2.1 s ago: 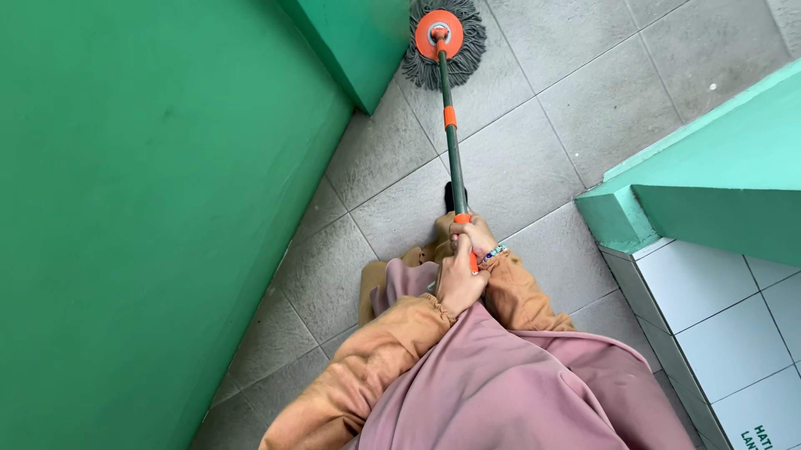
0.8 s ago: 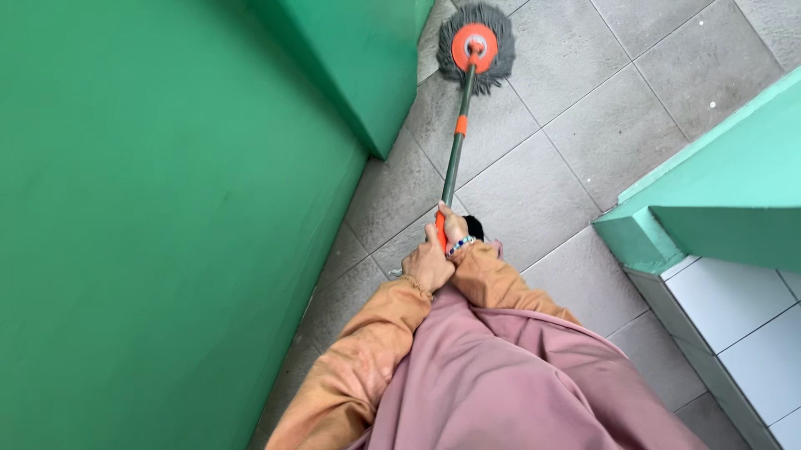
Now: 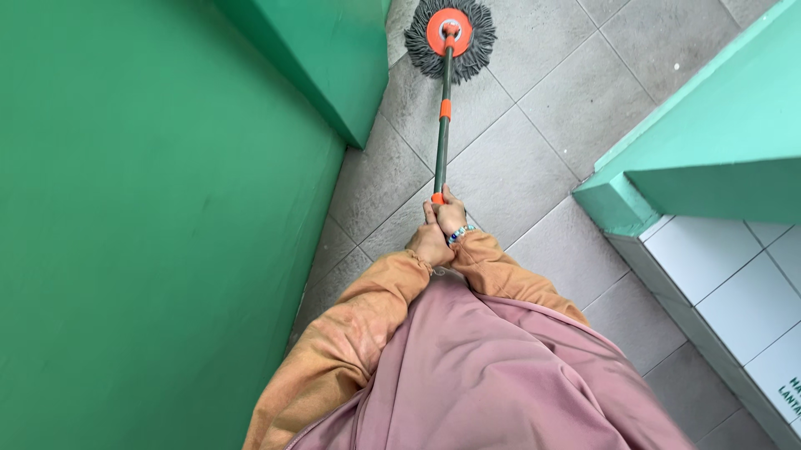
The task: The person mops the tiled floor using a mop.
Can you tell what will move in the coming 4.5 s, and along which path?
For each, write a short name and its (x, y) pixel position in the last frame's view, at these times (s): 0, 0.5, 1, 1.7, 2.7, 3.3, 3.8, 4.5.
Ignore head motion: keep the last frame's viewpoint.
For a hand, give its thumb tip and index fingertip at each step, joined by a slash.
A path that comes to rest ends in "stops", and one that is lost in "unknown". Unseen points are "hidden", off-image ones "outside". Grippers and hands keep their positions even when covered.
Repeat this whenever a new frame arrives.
spin mop with gray and orange head: (446, 109) (458, 74) (438, 162) (475, 117) (509, 87) (459, 183) (449, 245) (461, 294)
left hand: (456, 249)/(419, 200) (465, 208)/(430, 165) (403, 297)/(389, 239) (474, 249)/(444, 200) (487, 209)/(488, 195) (459, 253)/(463, 268) (471, 294)/(474, 302) (493, 341)/(492, 350)
right hand: (433, 204)/(447, 185) (438, 170)/(452, 151) (403, 241)/(417, 224) (452, 203)/(464, 189) (501, 195)/(515, 170) (453, 289)/(464, 267) (465, 356)/(473, 337) (485, 415)/(488, 400)

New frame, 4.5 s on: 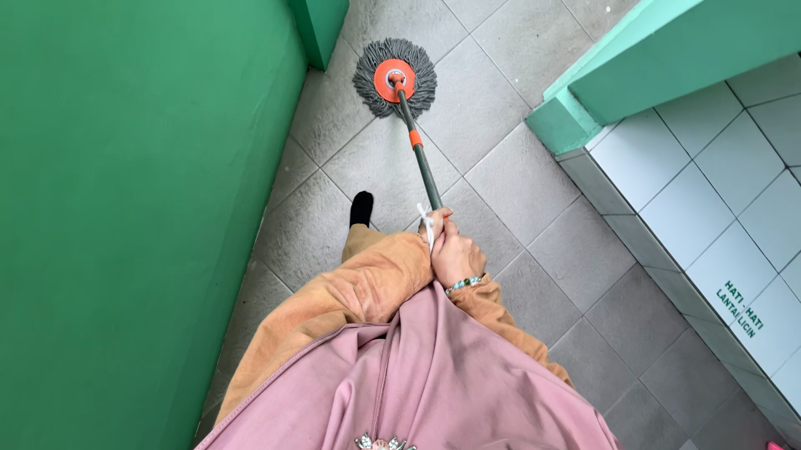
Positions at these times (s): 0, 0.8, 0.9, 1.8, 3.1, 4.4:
spin mop with gray and orange head: (416, 138) (420, 7) (419, 15) (403, 119) (432, 36) (523, 120)
left hand: (450, 207)/(450, 219) (459, 96)/(464, 103) (455, 107)/(457, 112) (440, 194)/(435, 200) (457, 152)/(454, 155) (487, 210)/(486, 210)
right hand: (440, 234)/(444, 227) (455, 105)/(455, 87) (450, 117)/(453, 94) (418, 223)/(430, 206) (448, 152)/(458, 134) (471, 209)/(491, 197)

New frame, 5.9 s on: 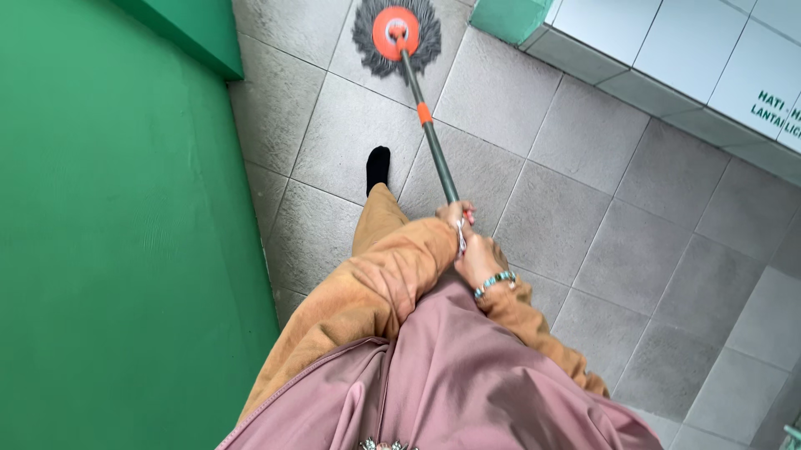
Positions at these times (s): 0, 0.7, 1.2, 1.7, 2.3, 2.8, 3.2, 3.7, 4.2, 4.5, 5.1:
spin mop with gray and orange head: (424, 114) (414, 70) (404, 5) (411, 120) (389, 62) outside outside (496, 58) (457, 6) outside outside
left hand: (471, 209)/(469, 210) (461, 165)/(461, 168) (450, 110)/(449, 114) (479, 208)/(477, 213) (449, 157)/(448, 161) (442, 76)/(444, 80) (483, 77)/(486, 80) (579, 102)/(582, 106) (537, 53)/(540, 55) (484, 19)/(488, 22) (447, 5)/(450, 8)
right hand: (464, 254)/(460, 220) (451, 203)/(453, 186) (438, 133)/(444, 124) (484, 250)/(474, 228) (451, 188)/(446, 161) (454, 99)/(442, 70) (511, 104)/(499, 89) (652, 120)/(620, 105) (605, 57)/(579, 46) (533, 19)/(510, 2) (481, 17)/outside

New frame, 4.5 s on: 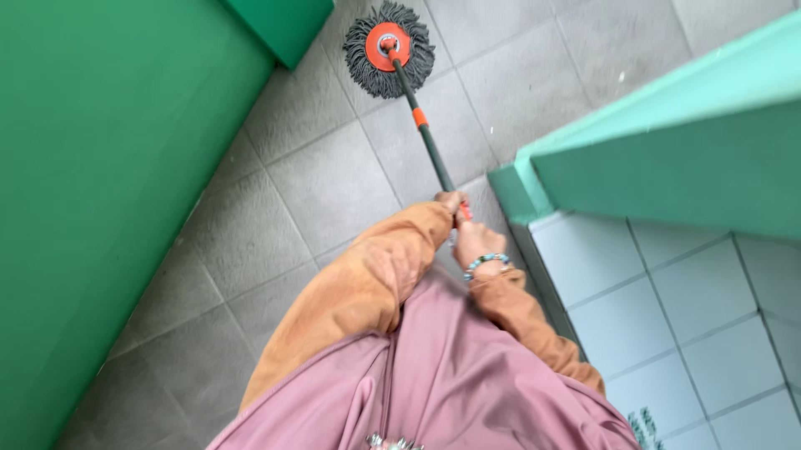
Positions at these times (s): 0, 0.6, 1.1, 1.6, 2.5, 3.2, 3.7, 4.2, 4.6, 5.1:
spin mop with gray and orange head: (419, 117) (412, 83) (427, 227) (417, 231) (370, 140) (403, 264) (412, 304) (420, 249) (437, 157) (442, 144)
left hand: (466, 197)/(467, 202) (451, 164)/(451, 168) (488, 290)/(489, 295) (476, 302)/(480, 306) (421, 216)/(398, 204) (444, 340)/(411, 305) (449, 377)/(418, 339) (450, 328)/(412, 294) (460, 246)/(436, 219) (469, 236)/(447, 207)
right hand: (463, 243)/(460, 216) (440, 205)/(444, 183) (495, 365)/(487, 336) (483, 372)/(478, 347) (409, 262)/(410, 240) (413, 413)/(423, 378) outside/(430, 422) (416, 383)/(426, 360) (435, 276)/(439, 270) (448, 276)/(453, 257)

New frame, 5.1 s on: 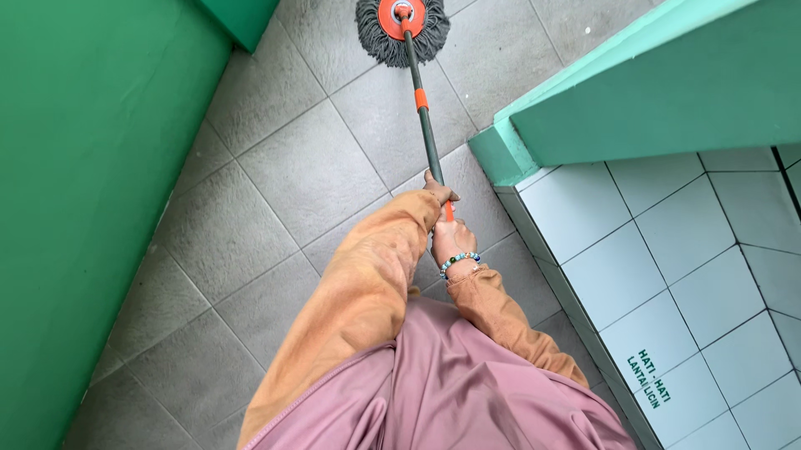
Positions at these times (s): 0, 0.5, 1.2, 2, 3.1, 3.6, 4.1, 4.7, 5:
spin mop with gray and orange head: (421, 99) (408, 195) (391, 276) (344, 145) (428, 375) (397, 384) (402, 372) (415, 298) (421, 282)
left hand: (457, 195)/(431, 169) (454, 264)/(433, 246) (450, 340)/(422, 314) (379, 236)/(360, 208) (413, 429)/(408, 391) (323, 423)/(328, 402) (322, 449)/(318, 418) (330, 409)/(330, 378) (325, 414)/(335, 377)
right hand: (444, 234)/(446, 214) (440, 326)/(440, 298) (438, 421)/(430, 383) (356, 274)/(361, 261) outside (326, 445)/(331, 418) (353, 376)/(349, 373) (355, 313)/(355, 315) (370, 287)/(373, 296)

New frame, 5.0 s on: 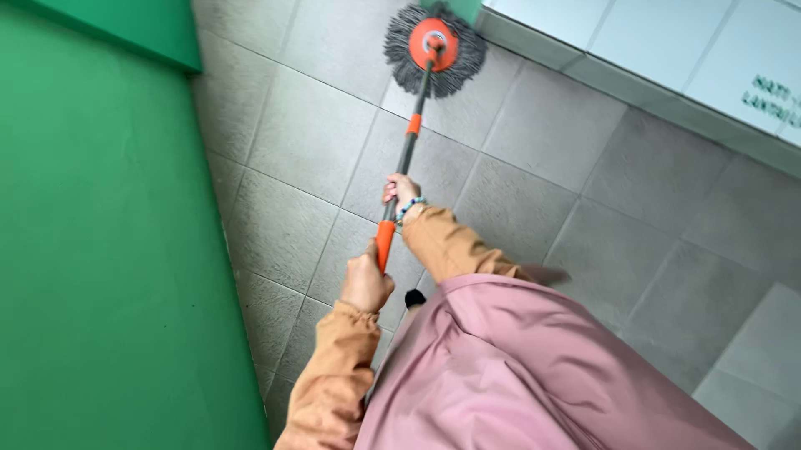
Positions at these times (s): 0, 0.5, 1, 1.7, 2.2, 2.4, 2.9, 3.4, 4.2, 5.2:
spin mop with gray and orange head: (414, 125) (535, 184) (537, 163) (436, 156) (454, 206) (455, 218) (485, 297) (496, 303) (477, 142) (480, 178)
left hand: (380, 274)/(373, 241) (436, 282)/(440, 264) (424, 252)/(435, 228) (441, 280)/(419, 247) (458, 335)/(461, 332) (466, 334)/(465, 329) (528, 352)/(520, 345) (537, 345)/(533, 347) (530, 198)/(529, 203) (555, 232)/(559, 235)
right hand: (387, 175)/(395, 181) (481, 207)/(487, 214) (472, 187)/(479, 192) (419, 223)/(417, 225) (469, 291)/(469, 290) (488, 308)/(490, 305) (520, 405)/(535, 376) (542, 415)/(544, 396) (532, 255)/(534, 234) (561, 291)/(557, 268)

